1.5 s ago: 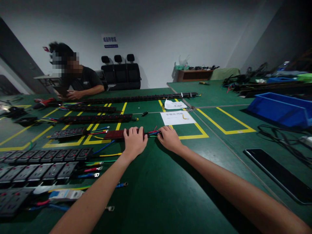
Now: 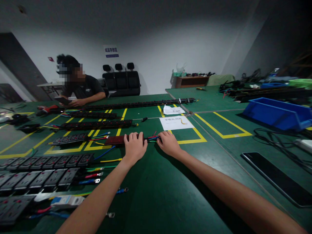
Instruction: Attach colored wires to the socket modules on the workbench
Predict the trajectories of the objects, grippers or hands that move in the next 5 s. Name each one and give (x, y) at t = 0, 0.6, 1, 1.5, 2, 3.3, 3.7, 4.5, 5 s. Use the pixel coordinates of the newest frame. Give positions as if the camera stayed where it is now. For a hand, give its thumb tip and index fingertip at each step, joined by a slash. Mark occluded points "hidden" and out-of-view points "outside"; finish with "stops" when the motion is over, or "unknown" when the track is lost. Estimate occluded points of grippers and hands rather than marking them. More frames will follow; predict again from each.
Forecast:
right hand: (158, 138)/(158, 139) (159, 138)/(159, 139) (157, 136)/(158, 137) (156, 134)/(157, 136) stops

